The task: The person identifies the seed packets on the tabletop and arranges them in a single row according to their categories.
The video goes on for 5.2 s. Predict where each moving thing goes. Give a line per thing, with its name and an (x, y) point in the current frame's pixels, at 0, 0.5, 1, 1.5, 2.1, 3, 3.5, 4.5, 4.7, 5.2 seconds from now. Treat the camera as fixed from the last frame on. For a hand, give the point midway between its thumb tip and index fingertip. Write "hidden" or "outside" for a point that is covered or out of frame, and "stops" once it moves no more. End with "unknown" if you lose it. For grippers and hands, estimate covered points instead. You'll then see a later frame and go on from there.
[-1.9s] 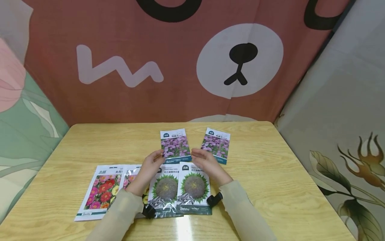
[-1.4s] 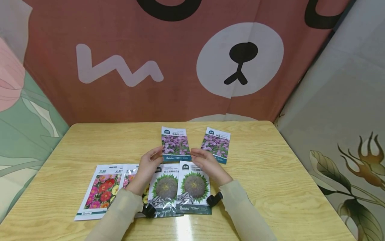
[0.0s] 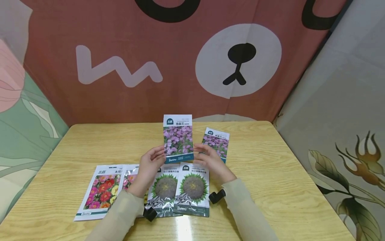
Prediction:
purple flower seed packet: (179, 139) (187, 144) (202, 158) (208, 166) (217, 176) (219, 188) stops
left hand: (166, 152) (173, 156) (185, 166) (193, 173) (203, 185) (204, 192) (204, 193) (205, 196) stops
right hand: (196, 150) (208, 145) (221, 144) (226, 151) (233, 161) (234, 172) (233, 174) (234, 175) (234, 176) (233, 171)

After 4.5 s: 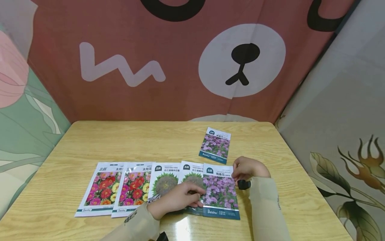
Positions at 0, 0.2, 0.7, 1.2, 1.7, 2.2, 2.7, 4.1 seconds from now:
left hand: (205, 195) (206, 196) (205, 196) (203, 186) (194, 164) (195, 150) (200, 147) (204, 149)
right hand: (235, 176) (235, 176) (234, 171) (233, 162) (234, 150) (235, 145) (233, 144) (230, 148)

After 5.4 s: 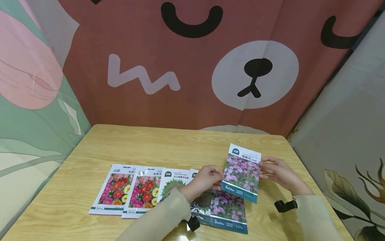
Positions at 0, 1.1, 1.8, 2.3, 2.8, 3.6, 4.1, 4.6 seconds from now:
purple flower seed packet: (242, 173) (256, 201) (256, 207) (254, 208) (254, 208) (257, 207) stops
left hand: (226, 177) (243, 208) (245, 217) stops
right hand: (261, 163) (272, 188) (270, 196) (269, 196) (268, 196) (271, 195) stops

